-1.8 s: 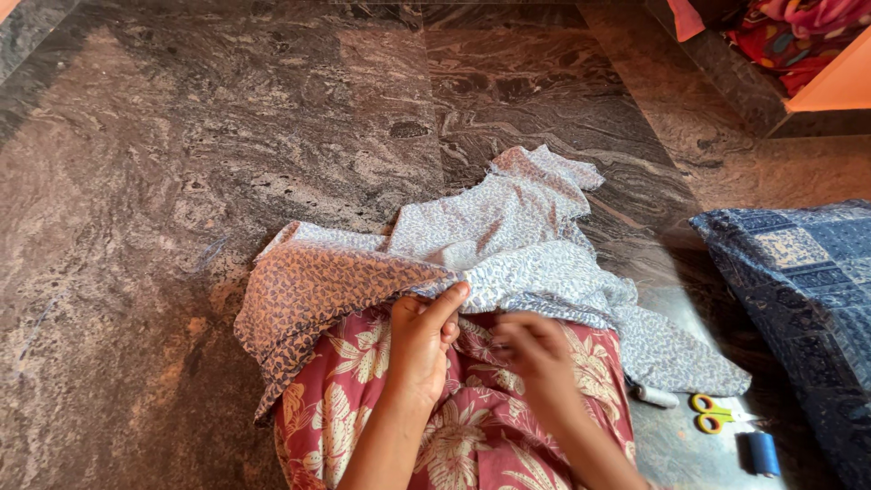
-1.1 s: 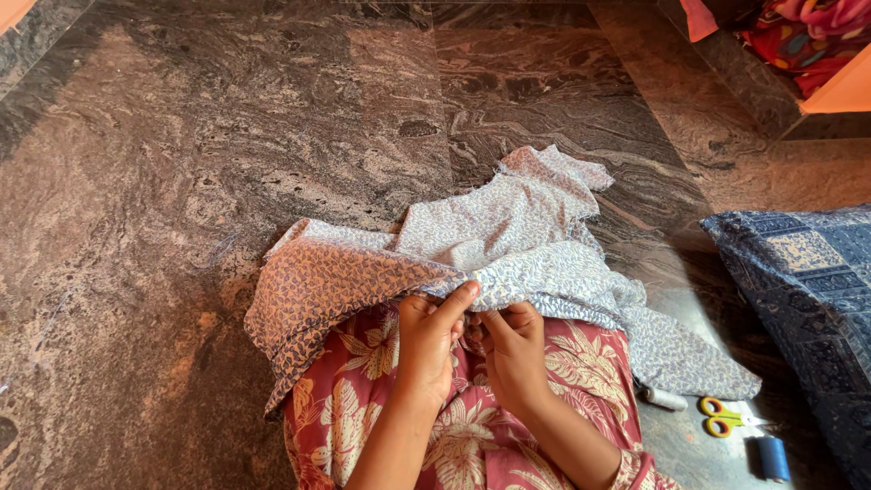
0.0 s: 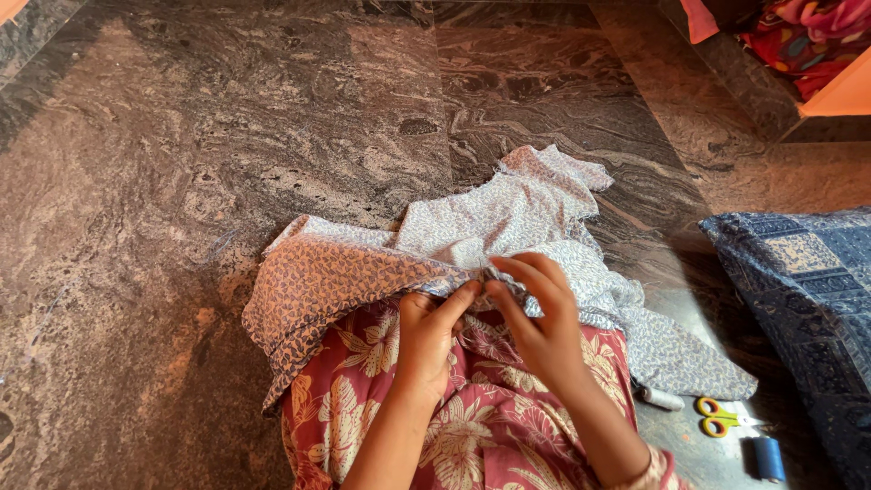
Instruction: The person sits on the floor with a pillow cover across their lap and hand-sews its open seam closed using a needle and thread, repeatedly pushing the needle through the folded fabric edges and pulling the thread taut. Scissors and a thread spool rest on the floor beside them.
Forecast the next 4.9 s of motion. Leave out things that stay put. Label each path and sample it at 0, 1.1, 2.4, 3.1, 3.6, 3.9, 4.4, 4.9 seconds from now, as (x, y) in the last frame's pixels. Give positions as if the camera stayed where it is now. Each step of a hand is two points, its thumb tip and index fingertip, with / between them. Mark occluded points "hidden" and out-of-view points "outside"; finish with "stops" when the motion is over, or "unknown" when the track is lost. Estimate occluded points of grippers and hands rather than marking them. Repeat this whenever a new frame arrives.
sewing needle with white thread: (487, 272) (859, 274) (483, 263) (586, 300) (642, 319) (670, 329) (746, 338) (620, 327)
right hand: (494, 290)/(496, 274) outside (506, 277)/(485, 259) (498, 327)/(489, 323) (533, 303)/(538, 314) (685, 328)/(683, 328) (764, 352)/(766, 348) (489, 322)/(486, 325)

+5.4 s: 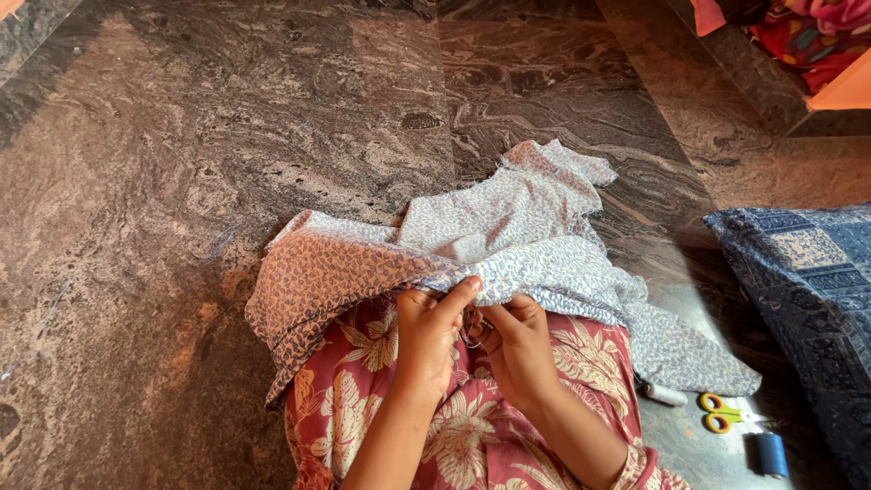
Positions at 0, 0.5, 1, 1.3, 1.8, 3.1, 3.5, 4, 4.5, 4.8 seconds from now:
sewing needle with white thread: (476, 312) (486, 305) (489, 269) (520, 252) (801, 276) (489, 264) (480, 271) (560, 292) (621, 308) (651, 316)
left hand: (476, 285)/(470, 293) (477, 285)/(473, 287) (478, 286)/(481, 278) (483, 287)/(483, 271) (484, 286)/(480, 286) (482, 289)/(483, 283) (480, 291)/(481, 286) (483, 283)/(472, 302) (480, 282)/(479, 282) (482, 280)/(477, 287)
right hand: (487, 303)/(486, 305) (497, 297)/(498, 292) (502, 283)/(500, 266) (562, 233)/(554, 241) (837, 275)/(852, 277) (515, 274)/(494, 258) (501, 287)/(484, 269) (497, 329)/(491, 321) (525, 302)/(523, 309) (664, 320)/(654, 315)

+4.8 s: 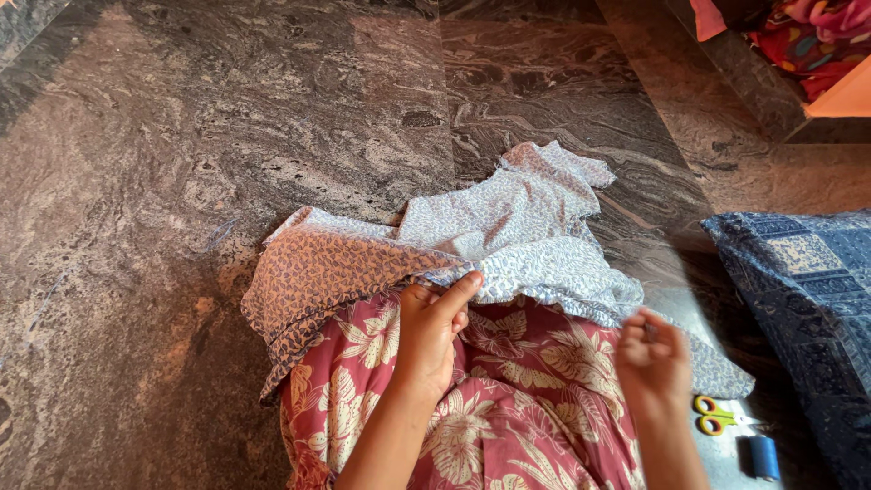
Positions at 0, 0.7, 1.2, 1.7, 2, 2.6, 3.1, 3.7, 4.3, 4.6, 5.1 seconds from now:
sewing needle with white thread: (642, 318) (744, 337) (474, 309) (473, 312) (480, 305) (491, 265) (797, 281) (583, 249) (489, 258) (482, 265) hidden
right hand: (655, 322)/(646, 317) (748, 337)/(745, 341) (483, 301)/(480, 301) (484, 305)/(487, 307) (491, 298)/(492, 290) (505, 258)/(499, 248) (829, 280)/(853, 273) (598, 248)/(588, 247) (519, 269)/(493, 253) (505, 279)/(483, 263) (499, 325)/(490, 319)

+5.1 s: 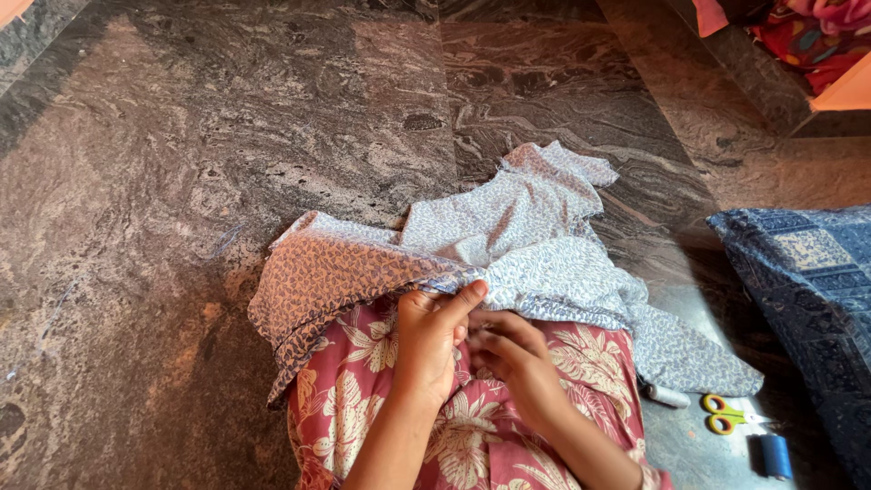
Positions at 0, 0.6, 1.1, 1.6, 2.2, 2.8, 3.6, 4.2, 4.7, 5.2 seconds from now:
sewing needle with white thread: hidden hidden (480, 313) (608, 333) (745, 354) (476, 308) (479, 307) (486, 303) (476, 270) (717, 263)
left hand: (481, 286)/(467, 304) (475, 284)/(469, 279) (478, 284)/(470, 290) (478, 281)/(471, 283) (483, 280)/(473, 286) (480, 282)/(473, 288) (480, 279)/(475, 284) (480, 280)/(475, 287) (479, 282)/(481, 272) (484, 283)/(485, 275)
right hand: (498, 333)/(488, 327) (524, 293)/(515, 297) (498, 304)/(492, 305) (584, 316)/(578, 313) (738, 347)/(737, 347) (486, 305)/(483, 302) (490, 301)/(489, 294) (500, 301)/(501, 291) (487, 275)/(480, 267) (769, 251)/(775, 254)

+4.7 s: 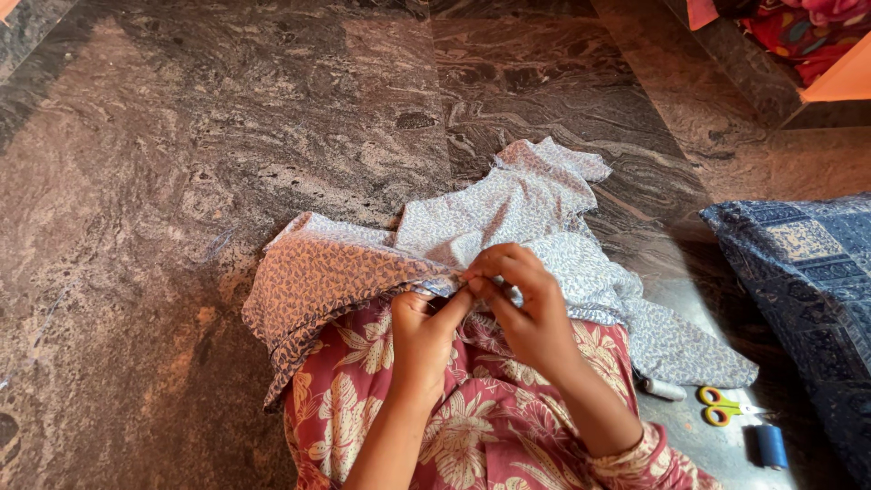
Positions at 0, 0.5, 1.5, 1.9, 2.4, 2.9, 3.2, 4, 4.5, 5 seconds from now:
white and blue floral fabric pillow cover: (459, 253) (458, 253) (459, 250) (458, 249) (458, 249) (460, 244) (461, 245) (459, 239) (464, 256) (471, 272)
sewing needle with white thread: (468, 276) (710, 259) (482, 261) (476, 265) (477, 284) (478, 299) (477, 301) (748, 343) hidden hidden
left hand: (473, 288)/(474, 278) (477, 289)/(478, 281) (483, 290)/(478, 273) (482, 289)/(478, 271) (476, 286)/(475, 290) (471, 278)/(471, 290) (475, 279)/(477, 288) (469, 270)/(464, 287) (440, 267)/(443, 277) (453, 288)/(447, 290)
right hand: (480, 282)/(473, 273) (761, 246)/(766, 250) (517, 268)/(487, 257) (508, 274)/(481, 259) (518, 294)/(496, 283) (486, 292)/(476, 291) (489, 295)/(478, 291) (766, 358)/(765, 348) (664, 350)/(675, 373) (632, 300)/(637, 315)

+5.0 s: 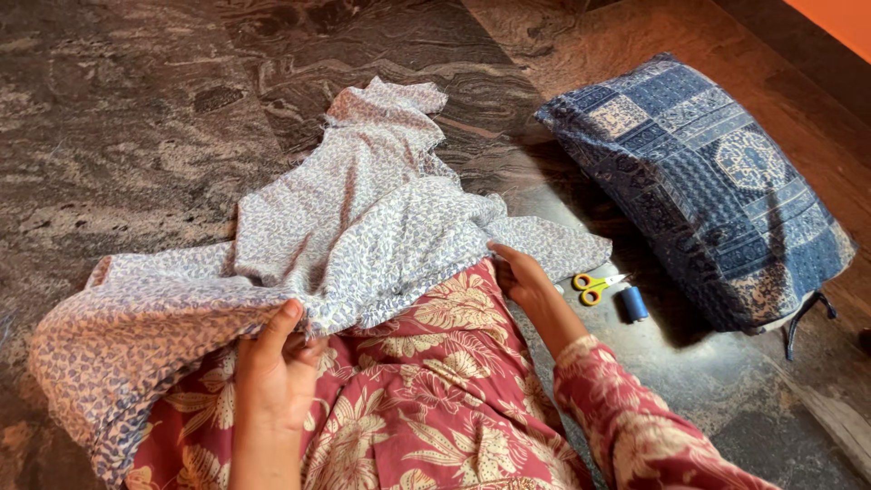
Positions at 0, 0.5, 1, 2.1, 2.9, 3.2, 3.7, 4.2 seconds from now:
white and blue floral fabric pillow cover: (316, 272) (364, 200) (352, 233) (337, 241) (335, 246) (320, 222) (313, 197) (330, 242)
sewing needle with white thread: hidden hidden hidden (374, 287) (370, 291) (407, 310) (417, 296) (352, 313)
left hand: (291, 306)/(287, 308) (360, 222)/(363, 228) (379, 254)/(377, 288) (347, 268)/(360, 268) (341, 275)/(344, 265) (313, 237)/(327, 234) (309, 204)/(329, 199) (332, 267)/(352, 258)
right hand: (489, 234)/(497, 246) (583, 39)/(587, 59) (463, 288)/(456, 263) (386, 287)/(379, 283) (373, 281)/(368, 278) (449, 296)/(450, 295) (466, 312)/(462, 315) (393, 237)/(381, 247)

